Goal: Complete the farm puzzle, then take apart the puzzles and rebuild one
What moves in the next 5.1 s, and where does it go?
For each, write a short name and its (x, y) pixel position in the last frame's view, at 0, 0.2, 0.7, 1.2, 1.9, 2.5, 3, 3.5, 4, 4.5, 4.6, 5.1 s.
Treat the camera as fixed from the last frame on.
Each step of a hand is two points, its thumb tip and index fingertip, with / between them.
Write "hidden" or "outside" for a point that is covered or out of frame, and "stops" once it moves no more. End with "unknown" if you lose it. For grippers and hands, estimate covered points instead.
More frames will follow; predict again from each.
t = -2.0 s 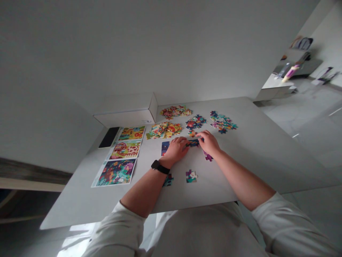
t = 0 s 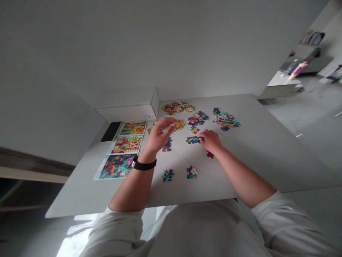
orange and blue puzzle piece: (194, 130) (194, 130) (194, 130) (194, 130) (194, 130) (194, 130) (194, 130) (194, 130) (194, 130) (202, 128) (205, 127) hidden
left hand: (176, 125)/(177, 123) (169, 135)/(170, 132) (168, 145)/(169, 142) (168, 144)/(169, 142) (170, 143)/(171, 141) (176, 149)/(178, 144) (176, 151)/(178, 146) (176, 149)/(178, 144) (172, 143)/(175, 140) stops
right hand: (200, 139)/(197, 138) (199, 140)/(196, 138) (203, 140)/(200, 137) (202, 141)/(200, 137) (212, 134)/(208, 132) (213, 135)/(208, 134) (212, 135)/(208, 134) (212, 135)/(208, 134) (200, 129)/(201, 125) (202, 131)/(201, 128) (206, 129)/(204, 127) (195, 126)/(192, 121)

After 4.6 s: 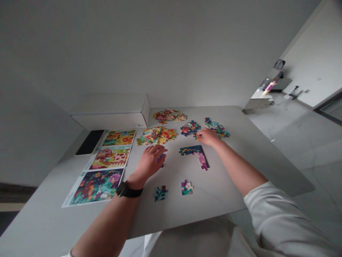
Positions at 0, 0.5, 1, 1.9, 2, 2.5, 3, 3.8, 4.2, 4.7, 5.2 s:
red and navy puzzle piece: hidden (187, 132) (185, 138) stops
white and mint corner puzzle piece: hidden hidden hidden hidden hidden (199, 126) (202, 129) (188, 152) (184, 164) (191, 168) (195, 183)
left hand: (165, 155)/(168, 152) (165, 155)/(168, 152) (166, 156)/(169, 152) (166, 156)/(170, 152) (166, 156)/(169, 152) (166, 156)/(169, 151) (167, 156)/(170, 152) (171, 154)/(172, 149) (180, 163)/(177, 165) (190, 171)/(185, 171) (186, 191)/(189, 186)
right hand: (199, 139)/(197, 136) (188, 136)/(185, 131) (188, 134)/(186, 133) (201, 128)/(198, 125) (200, 129)/(198, 125) (201, 130)/(197, 123) (203, 132)/(199, 123) (192, 154)/(189, 144) (189, 163)/(183, 153) (195, 172)/(191, 166) (200, 188)/(197, 184)

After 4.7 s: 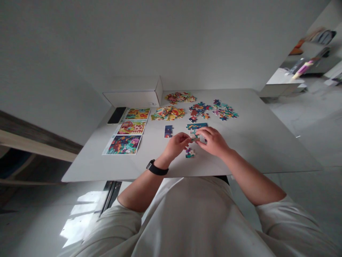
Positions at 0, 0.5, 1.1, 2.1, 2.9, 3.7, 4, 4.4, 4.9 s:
white and mint corner puzzle piece: (194, 137) (196, 153) stops
left hand: (192, 139)/(189, 140) (189, 157)/(191, 154) (188, 157)/(191, 154) (169, 157)/(171, 150) (169, 147)/(171, 144) (171, 130)/(173, 129) stops
right hand: (197, 141)/(194, 136) (201, 156)/(198, 153) (201, 157)/(199, 155) (198, 156)/(195, 154) (203, 146)/(200, 144) (216, 119)/(214, 116) (217, 118)/(214, 118) (219, 118)/(217, 116) (215, 120)/(213, 117)

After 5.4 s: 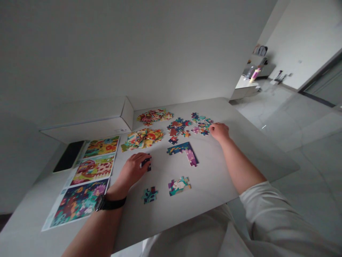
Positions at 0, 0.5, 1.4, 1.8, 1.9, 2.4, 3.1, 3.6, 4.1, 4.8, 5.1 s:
teal and purple edge puzzle piece: hidden hidden (186, 144) (168, 165) (169, 165) (167, 164) (173, 160) (171, 164) (168, 163) (168, 166) (165, 172)
left hand: (149, 162)/(151, 158) (149, 162)/(151, 158) (156, 162)/(158, 158) (166, 167)/(165, 161) (167, 167)/(165, 162) (164, 167)/(163, 161) (160, 162)/(160, 157) (167, 167)/(166, 158) (165, 166)/(164, 159) (164, 166)/(164, 160) (167, 182)/(167, 173)
right hand: (212, 128)/(209, 128) (211, 121)/(213, 118) (187, 143)/(186, 135) (169, 164)/(169, 155) (170, 164)/(169, 156) (176, 156)/(175, 154) (175, 161)/(173, 155) (174, 163)/(171, 156) (176, 158)/(172, 154) (173, 170)/(166, 165) (171, 175)/(166, 168)

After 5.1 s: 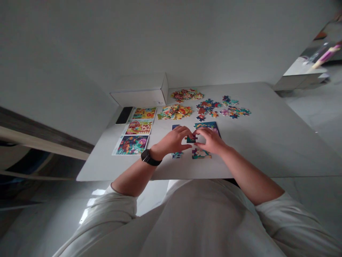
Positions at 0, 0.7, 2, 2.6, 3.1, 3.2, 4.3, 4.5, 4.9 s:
teal and purple edge puzzle piece: (191, 138) (192, 154) (187, 154) stops
left hand: (192, 146)/(192, 139) (188, 160)/(191, 155) (177, 143)/(178, 140) (181, 129)/(183, 129) stops
right hand: (195, 143)/(192, 136) (204, 157)/(198, 156) (200, 147)/(194, 144) (245, 116)/(239, 114) (244, 119)/(239, 116) (247, 119)/(243, 113) (242, 118)/(241, 115) (244, 118)/(244, 118) (242, 118)/(243, 115)

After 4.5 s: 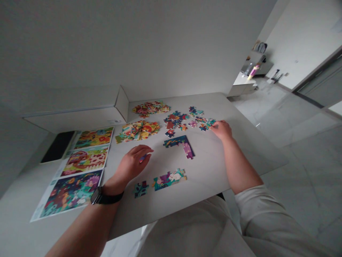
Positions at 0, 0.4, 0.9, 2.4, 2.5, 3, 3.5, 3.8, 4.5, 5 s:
green and orange edge puzzle piece: (215, 126) (213, 126) (214, 126) (159, 167) (155, 167) (155, 179) (152, 186) (153, 185) stops
left hand: (150, 155)/(153, 152) (150, 155)/(154, 152) (151, 155)/(154, 152) (154, 170)/(153, 158) (151, 172)/(148, 160) (143, 185)/(143, 178) (142, 193)/(149, 186) (142, 193)/(149, 187) (145, 194)/(154, 187) (139, 195)/(152, 187)
right hand: (211, 127)/(212, 127) (210, 127)/(210, 124) (209, 129)/(212, 127) (158, 163)/(154, 156) (157, 169)/(152, 160) (160, 181)/(150, 179) (158, 187)/(152, 183) (159, 186)/(154, 183) (160, 185)/(153, 180) (167, 183)/(163, 180)

